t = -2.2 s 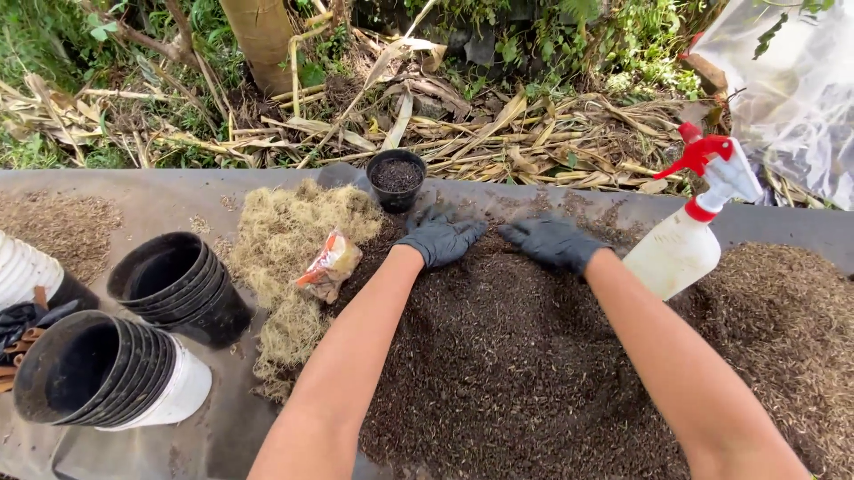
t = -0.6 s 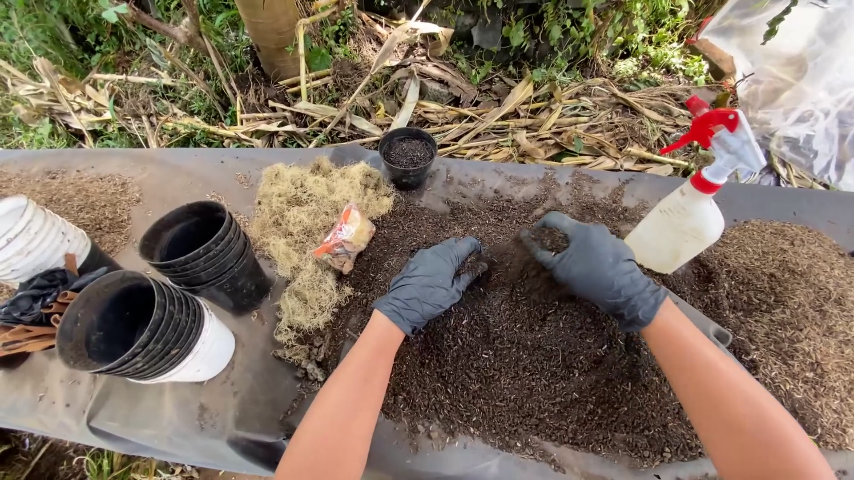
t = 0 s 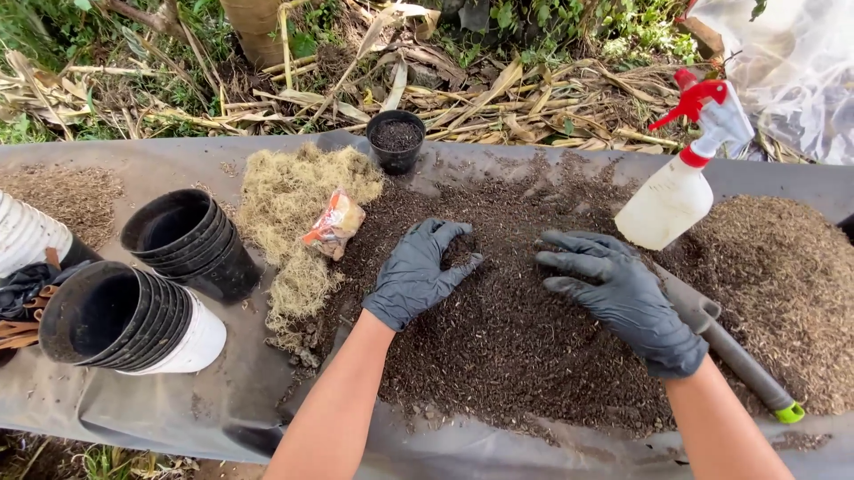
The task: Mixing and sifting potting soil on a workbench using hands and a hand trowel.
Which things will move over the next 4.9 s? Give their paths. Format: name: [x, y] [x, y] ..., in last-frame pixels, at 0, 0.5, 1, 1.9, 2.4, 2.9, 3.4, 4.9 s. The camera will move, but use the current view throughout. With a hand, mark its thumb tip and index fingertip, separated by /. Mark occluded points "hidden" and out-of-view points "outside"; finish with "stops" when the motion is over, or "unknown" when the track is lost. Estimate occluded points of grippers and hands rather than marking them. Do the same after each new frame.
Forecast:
left hand: [477, 260]/[472, 230] [539, 304]/[540, 216] [467, 295]/[435, 232] [472, 264]/[487, 221] [436, 226]/[447, 201] [437, 224]/[448, 202] [430, 220]/[446, 204] [354, 192]/[310, 182]
right hand: [538, 266]/[529, 244] [519, 274]/[533, 221] [535, 292]/[520, 263] [550, 282]/[526, 226] [474, 381]/[446, 345] [448, 345]/[437, 315] [437, 325]/[439, 318] [500, 259]/[505, 246]

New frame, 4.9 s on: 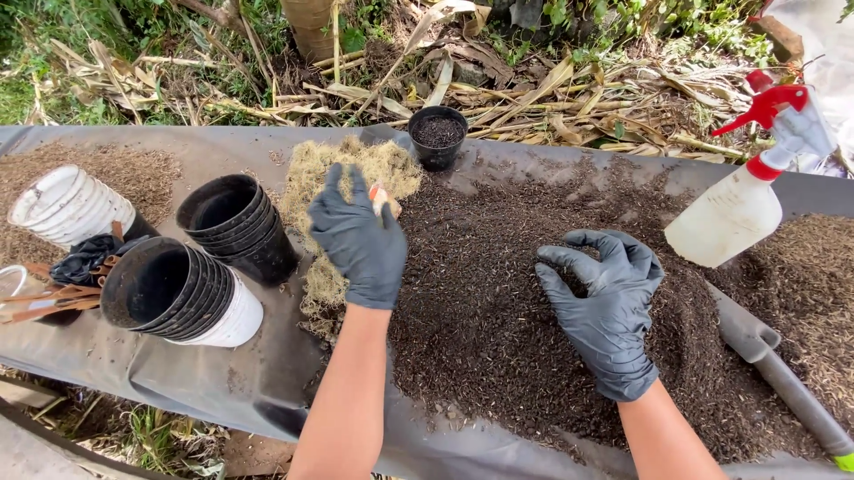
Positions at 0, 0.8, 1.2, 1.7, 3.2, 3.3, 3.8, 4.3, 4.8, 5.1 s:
pile of dark potting soil: [534, 313] [553, 315] [549, 311] [547, 319] [552, 315] [557, 314] [546, 311] [548, 318] stops
left hand: [393, 189]/[352, 177] [532, 261]/[543, 234] [524, 241]/[519, 215] [522, 228]/[516, 208] [495, 233]/[495, 208] [495, 235]/[491, 205] [493, 230]/[489, 199] [491, 228]/[500, 196] [513, 270]/[510, 235] [503, 243]/[493, 219]
right hand: [538, 266]/[544, 253] [544, 271]/[549, 249] [566, 249]/[574, 230] [552, 252]/[546, 227] [576, 211]/[569, 206] [574, 197]/[577, 200] [491, 232]/[507, 207] [503, 245]/[495, 222] [568, 299]/[552, 275] [582, 269]/[568, 241]

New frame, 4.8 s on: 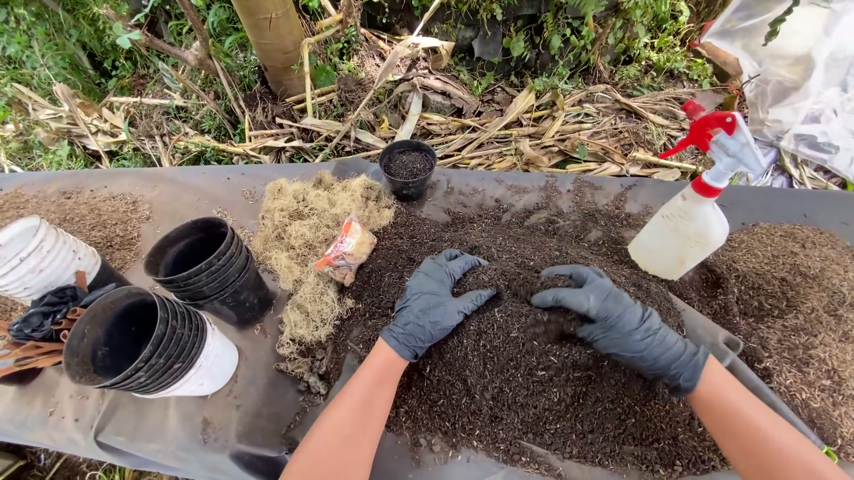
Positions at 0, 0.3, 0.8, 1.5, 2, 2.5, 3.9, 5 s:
left hand: [488, 293]/[482, 259] [476, 268]/[465, 244] [501, 300]/[491, 243] [481, 302]/[486, 271] [470, 274]/[483, 235] [491, 336]/[498, 270] [448, 202]/[445, 203] [489, 375]/[465, 281]
right hand: [542, 318]/[525, 296] [551, 289]/[537, 262] [589, 313]/[607, 265] [533, 240]/[535, 232] [492, 254]/[492, 222] [548, 346]/[529, 297] [546, 351]/[542, 296] [544, 355]/[555, 309]

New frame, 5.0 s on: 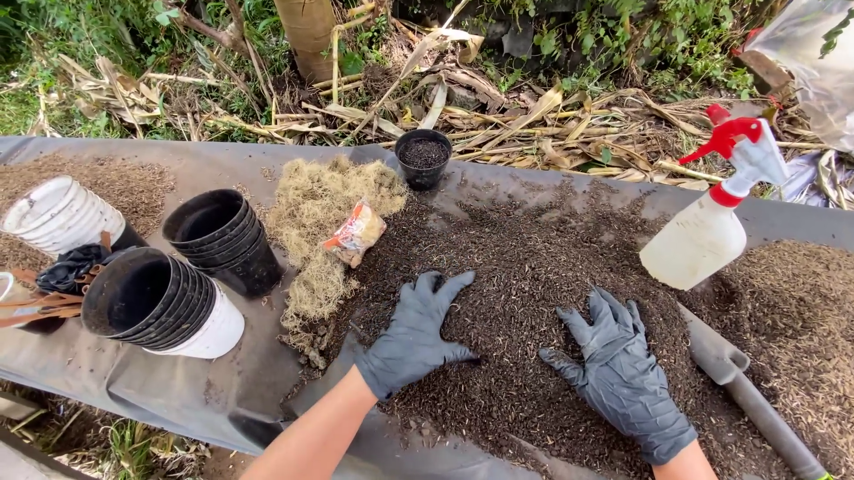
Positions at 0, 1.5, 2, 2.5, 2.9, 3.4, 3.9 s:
left hand: [485, 365]/[470, 272] [490, 282]/[495, 257] [474, 269]/[469, 255] [485, 270]/[491, 242] [478, 258]/[479, 229] [474, 255]/[468, 225] [504, 306]/[499, 248]
right hand: [544, 353]/[559, 309] [505, 280]/[507, 254] [531, 261]/[533, 247] [513, 361]/[504, 301] [550, 237]/[530, 234] [473, 259]/[483, 237] [522, 335]/[508, 283]

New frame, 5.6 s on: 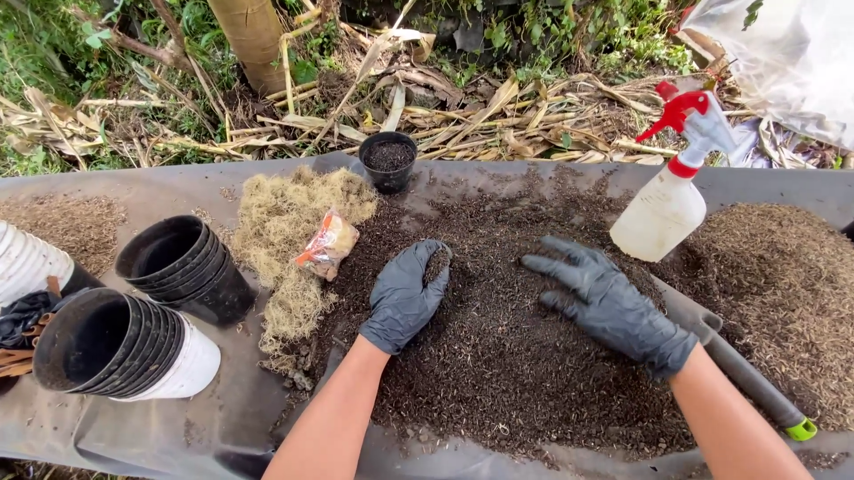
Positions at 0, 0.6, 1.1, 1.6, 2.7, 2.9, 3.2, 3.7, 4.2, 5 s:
gray hand trowel with green tip: [714, 340] [714, 340] [714, 340] [714, 340] [719, 307] [708, 308] [686, 317] [607, 226] [573, 221] [540, 219]
left hand: [449, 266]/[445, 241] [428, 238]/[434, 228] [409, 240]/[434, 231] [416, 244]/[434, 233] [427, 250]/[435, 239] [427, 249]/[436, 240] [428, 250]/[437, 240] [426, 249]/[436, 240] [427, 239]/[420, 232] [414, 237]/[412, 212]
right hand: [534, 287]/[518, 251] [442, 339]/[421, 300] [444, 399]/[414, 362] [487, 325]/[473, 285] [722, 331]/[727, 307] [700, 320]/[713, 326] [674, 328]/[679, 303] [608, 233]/[615, 244] [571, 240]/[571, 224] [553, 237]/[546, 221]

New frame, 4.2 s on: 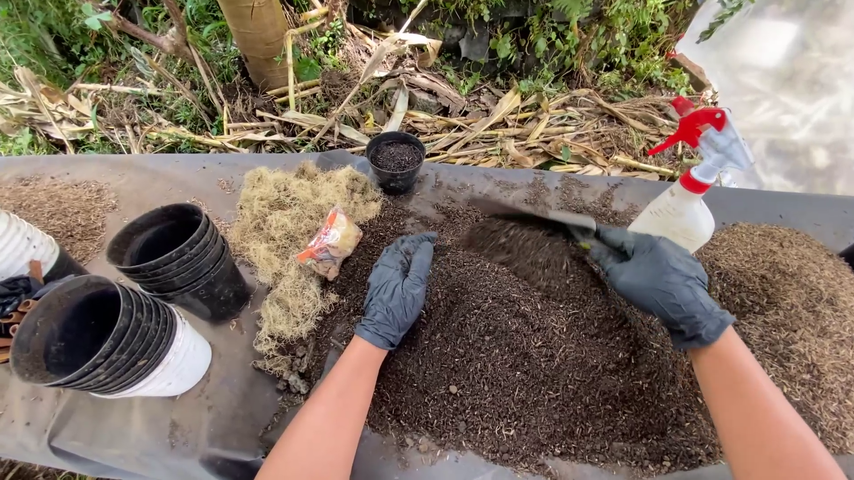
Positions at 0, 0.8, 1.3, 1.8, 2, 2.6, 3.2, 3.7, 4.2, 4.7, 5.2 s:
gray hand trowel with green tip: [590, 231] [561, 226] [628, 305] [668, 343] [653, 339] [590, 322] [599, 371] [604, 370] [593, 464] [599, 329] [501, 430]
pile of dark potting soil: [520, 336] [520, 336] [523, 336] [523, 335] [522, 338] [517, 335] [516, 329] [516, 328] [531, 322] [520, 330] [523, 323]
left hand: [439, 241]/[429, 234] [427, 239]/[424, 214] [433, 249]/[438, 227] [437, 251]/[443, 233] [447, 257]/[450, 245] [435, 250]/[449, 246] [431, 249]/[448, 246] [428, 249]/[445, 241] [430, 247]/[447, 242] [423, 247]/[444, 242] [389, 230]/[438, 233]
right hand: [583, 250]/[583, 234] [568, 246]/[560, 229] [650, 323]/[624, 287] [665, 365]/[668, 337] [655, 359]/[652, 329] [594, 344]/[595, 316] [616, 389]/[607, 354] [620, 389]/[620, 364] [608, 445]/[589, 438] [606, 347]/[607, 313] [517, 448]/[511, 411]

